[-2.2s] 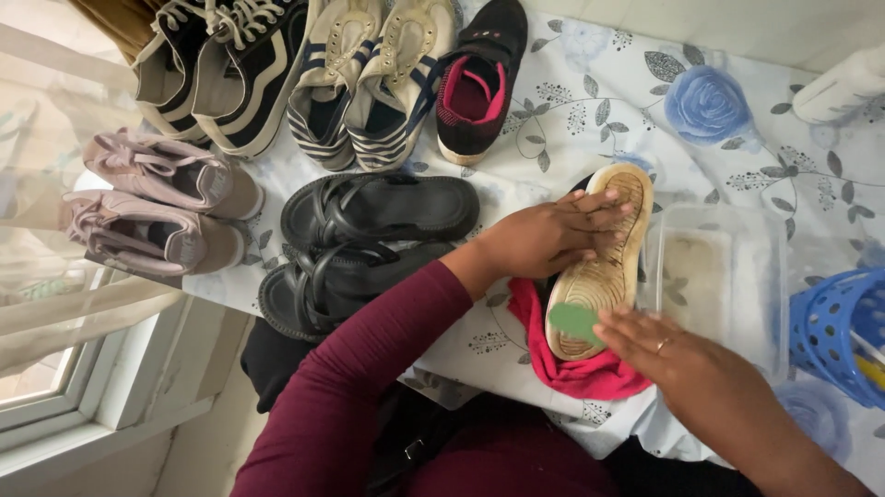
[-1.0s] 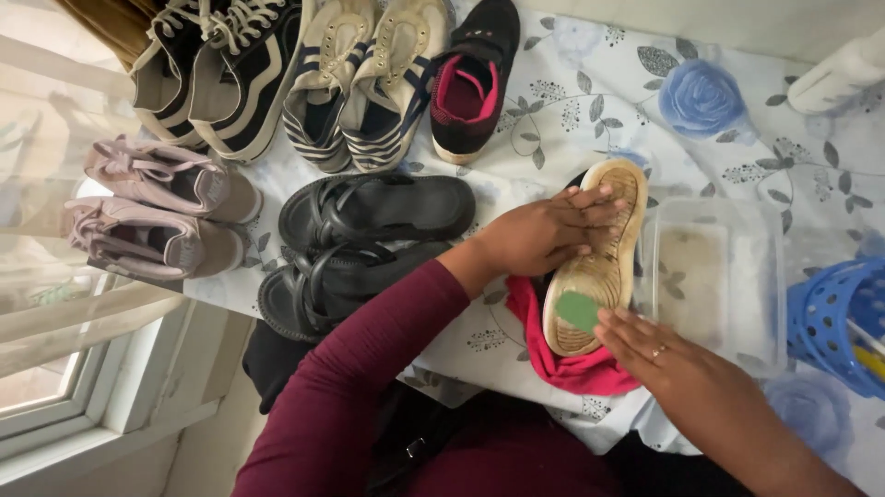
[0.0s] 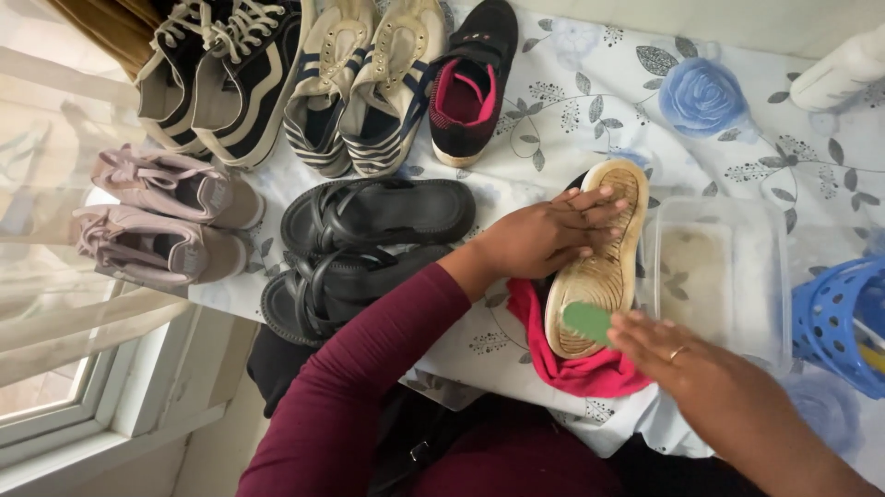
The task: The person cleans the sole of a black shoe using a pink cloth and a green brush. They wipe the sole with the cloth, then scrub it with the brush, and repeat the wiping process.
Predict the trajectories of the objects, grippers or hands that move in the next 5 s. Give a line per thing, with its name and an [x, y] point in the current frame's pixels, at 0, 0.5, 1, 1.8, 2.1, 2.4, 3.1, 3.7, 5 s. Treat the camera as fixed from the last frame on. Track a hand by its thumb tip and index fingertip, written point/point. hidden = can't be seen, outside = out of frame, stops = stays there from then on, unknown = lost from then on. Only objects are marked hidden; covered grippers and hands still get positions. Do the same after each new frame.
green brush: [588, 322] [596, 293] [596, 289] [578, 334] [575, 303] [579, 350] [577, 357] [575, 348] [556, 310]
right hand: [638, 365]/[611, 325] [707, 357]/[619, 306] [685, 345]/[621, 302] [633, 400]/[593, 357] [616, 370]/[586, 326] [621, 411]/[590, 373] [633, 417]/[591, 379] [629, 410]/[586, 370] [604, 371]/[568, 331]

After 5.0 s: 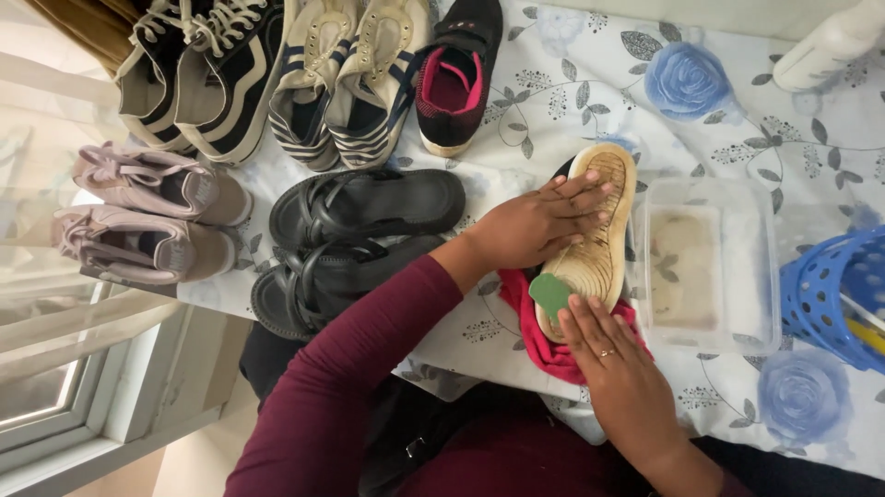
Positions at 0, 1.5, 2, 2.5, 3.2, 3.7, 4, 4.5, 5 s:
green brush: [550, 294] [547, 292] [575, 331] [565, 330] [562, 320] [563, 295] [564, 347] [566, 318] [559, 286]
right hand: [600, 353]/[563, 314] [601, 350]/[558, 313] [643, 391]/[588, 352] [631, 391]/[577, 352] [625, 380]/[575, 340] [631, 368]/[574, 319] [629, 401]/[576, 368] [637, 394]/[577, 342] [618, 358]/[569, 310]

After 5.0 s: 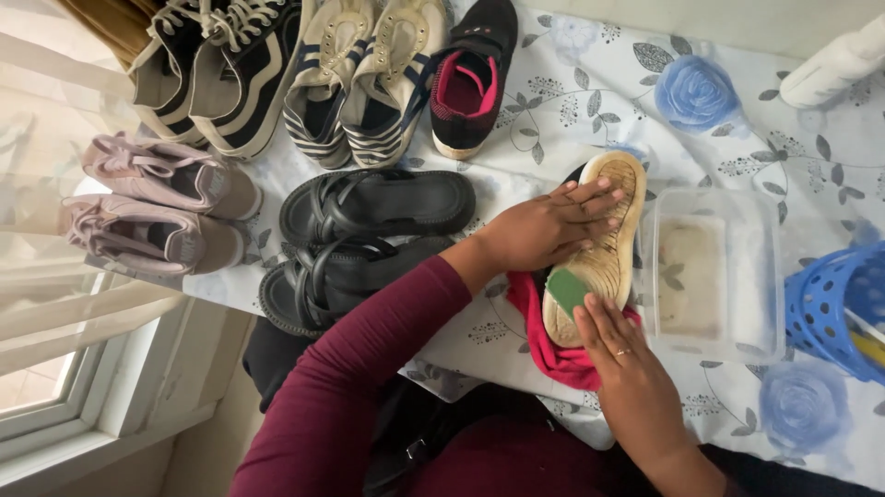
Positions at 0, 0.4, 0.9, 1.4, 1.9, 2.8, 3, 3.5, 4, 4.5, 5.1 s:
green brush: [567, 290] [579, 333] [569, 336] [570, 294] [571, 282] [568, 323] [571, 345] [574, 332] [570, 293] [582, 313] [574, 326]
right hand: [624, 363]/[577, 313] [639, 399]/[592, 354] [629, 397]/[578, 358] [641, 366]/[580, 316] [631, 358]/[580, 303] [631, 386]/[576, 346] [647, 410]/[582, 366] [639, 396]/[584, 356] [635, 364]/[581, 314] [645, 388]/[593, 334] [646, 396]/[587, 347]

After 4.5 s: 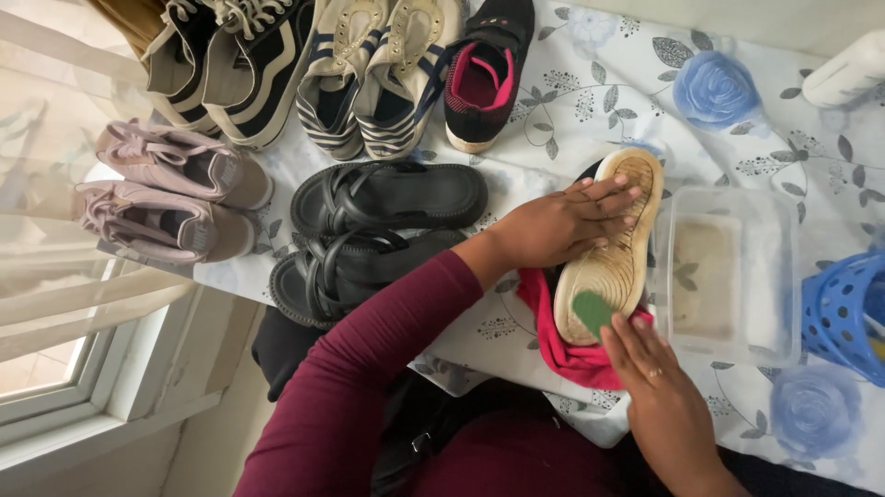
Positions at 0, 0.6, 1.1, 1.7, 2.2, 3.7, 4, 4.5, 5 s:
green brush: [593, 311] [585, 323] [581, 339] [597, 333] [588, 325] [568, 334] [597, 328] stops
right hand: [655, 388]/[605, 332] [656, 396]/[598, 344] [650, 409]/[595, 363] [676, 410]/[611, 355] [669, 397]/[599, 348] [631, 386]/[582, 354] [667, 394]/[611, 350] [667, 399]/[609, 353] [651, 388]/[605, 355]

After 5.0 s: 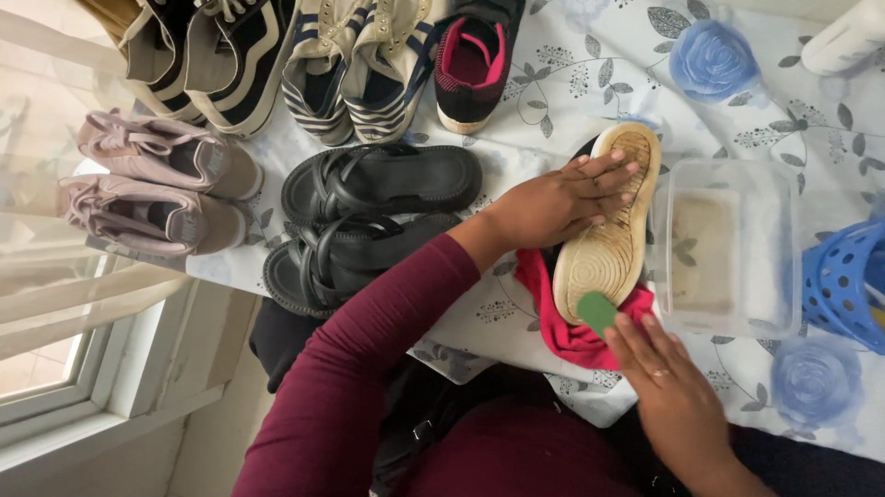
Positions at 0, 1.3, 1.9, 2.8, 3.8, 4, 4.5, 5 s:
green brush: [597, 312] [595, 324] [610, 321] [615, 315] [595, 333] [611, 299] [590, 290] [595, 313]
right hand: [652, 365]/[606, 333] [655, 410]/[605, 349] [672, 406]/[621, 338] [653, 385]/[621, 337] [651, 422]/[604, 356] [655, 391]/[620, 321] [635, 364]/[599, 313] [639, 383]/[603, 334]

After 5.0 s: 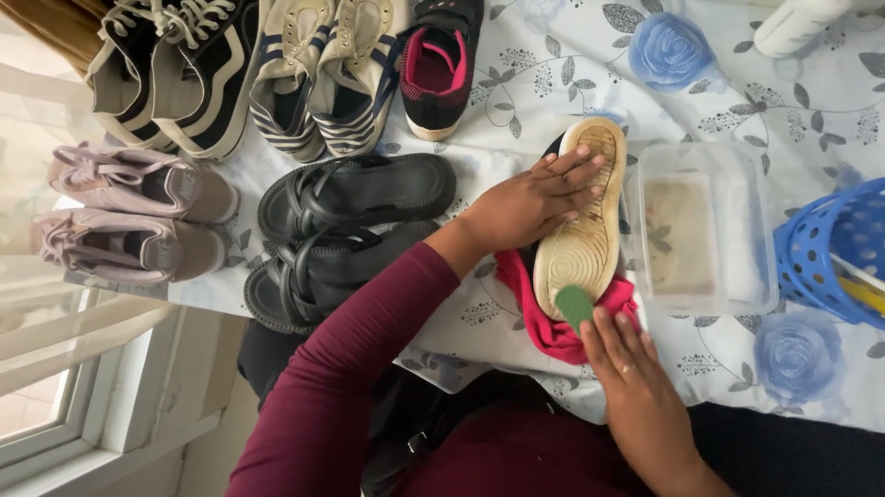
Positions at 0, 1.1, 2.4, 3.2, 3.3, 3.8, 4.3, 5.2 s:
green brush: [575, 306] [685, 245] [728, 269] stops
pink cloth: [555, 335] [555, 335] [580, 328] [554, 287] [550, 268] [560, 260] [559, 263] [538, 276]
black shoe with tan sole: [581, 220] [584, 197] [583, 213] [584, 199] stops
left hand: [573, 213]/[604, 190] [651, 283]/[668, 231] [560, 332]/[562, 328] [519, 274]/[523, 262] [513, 257]/[516, 252] [544, 300]/[547, 262] [540, 310]/[553, 270] [555, 300]/[550, 259]
right hand: [624, 373]/[585, 327] [720, 316]/[696, 267] [611, 350]/[630, 313] [589, 263]/[606, 266] [563, 260]/[570, 238] [559, 291]/[549, 252] [565, 307]/[553, 266] [576, 256]/[557, 244]

